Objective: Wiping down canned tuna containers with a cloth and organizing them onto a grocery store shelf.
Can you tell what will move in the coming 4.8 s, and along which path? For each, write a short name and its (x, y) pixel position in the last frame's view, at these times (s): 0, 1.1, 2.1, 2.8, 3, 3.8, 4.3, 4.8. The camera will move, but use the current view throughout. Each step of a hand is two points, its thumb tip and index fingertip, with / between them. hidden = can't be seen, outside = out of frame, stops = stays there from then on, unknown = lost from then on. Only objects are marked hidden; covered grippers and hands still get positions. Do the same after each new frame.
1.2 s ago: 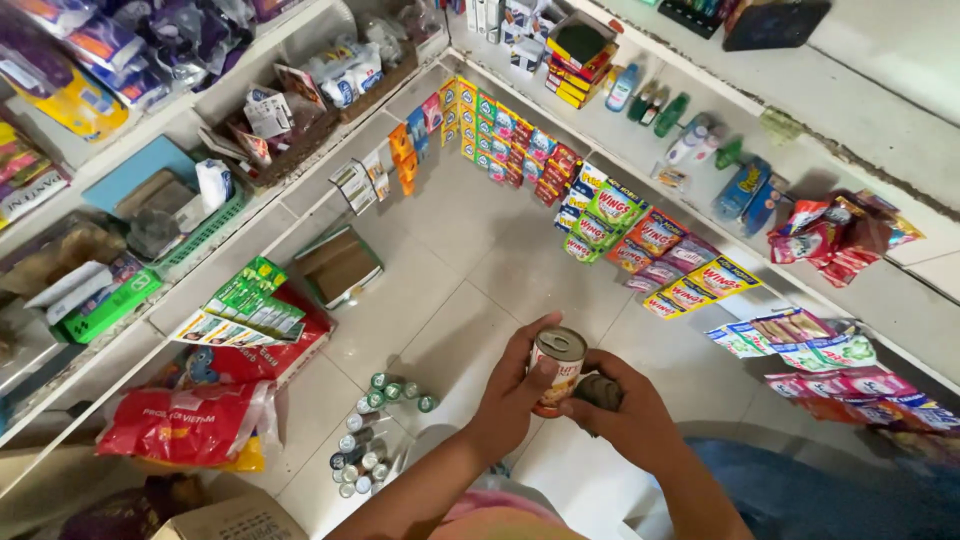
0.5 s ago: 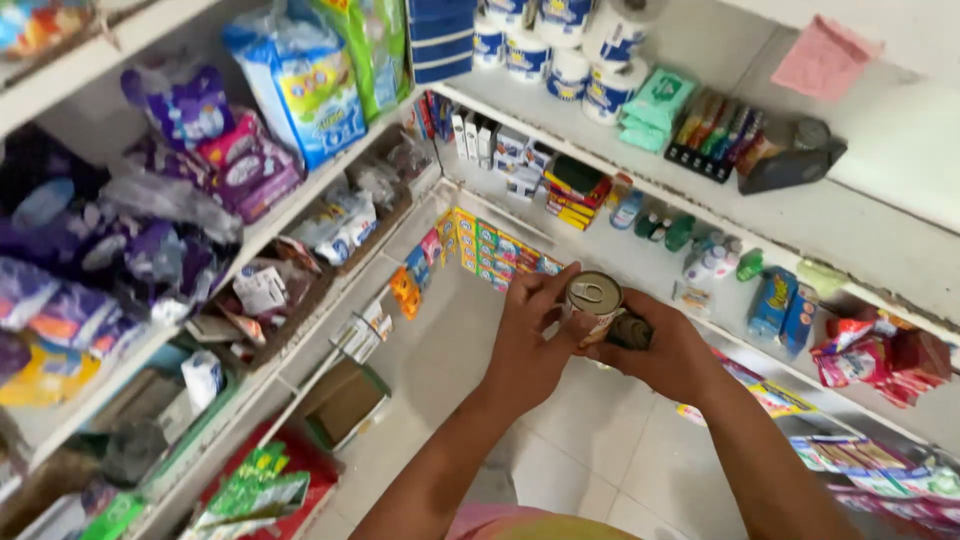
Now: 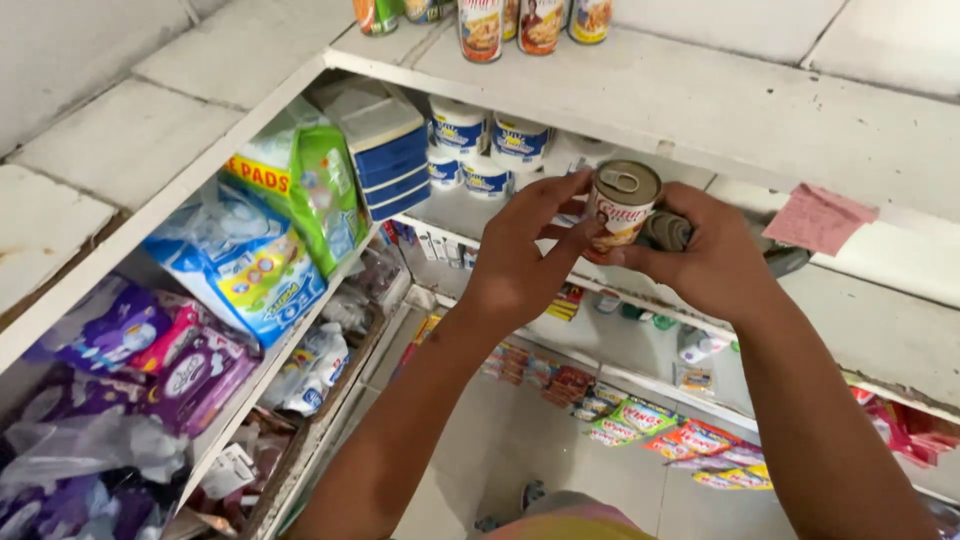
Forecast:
red and white Century Tuna can: (619, 208) outside outside outside stops
bunched dark olive cloth: (667, 231) outside outside outside outside outside outside (659, 3)
left hand: (591, 227)/(586, 164) (612, 32)/outside (615, 43)/outside (621, 49)/(618, 2) (621, 54)/(621, 14) (622, 52)/(619, 17) (626, 49)/(618, 26) (613, 41)/outside
right hand: (614, 258)/(628, 204) outside outside outside outside outside outside outside

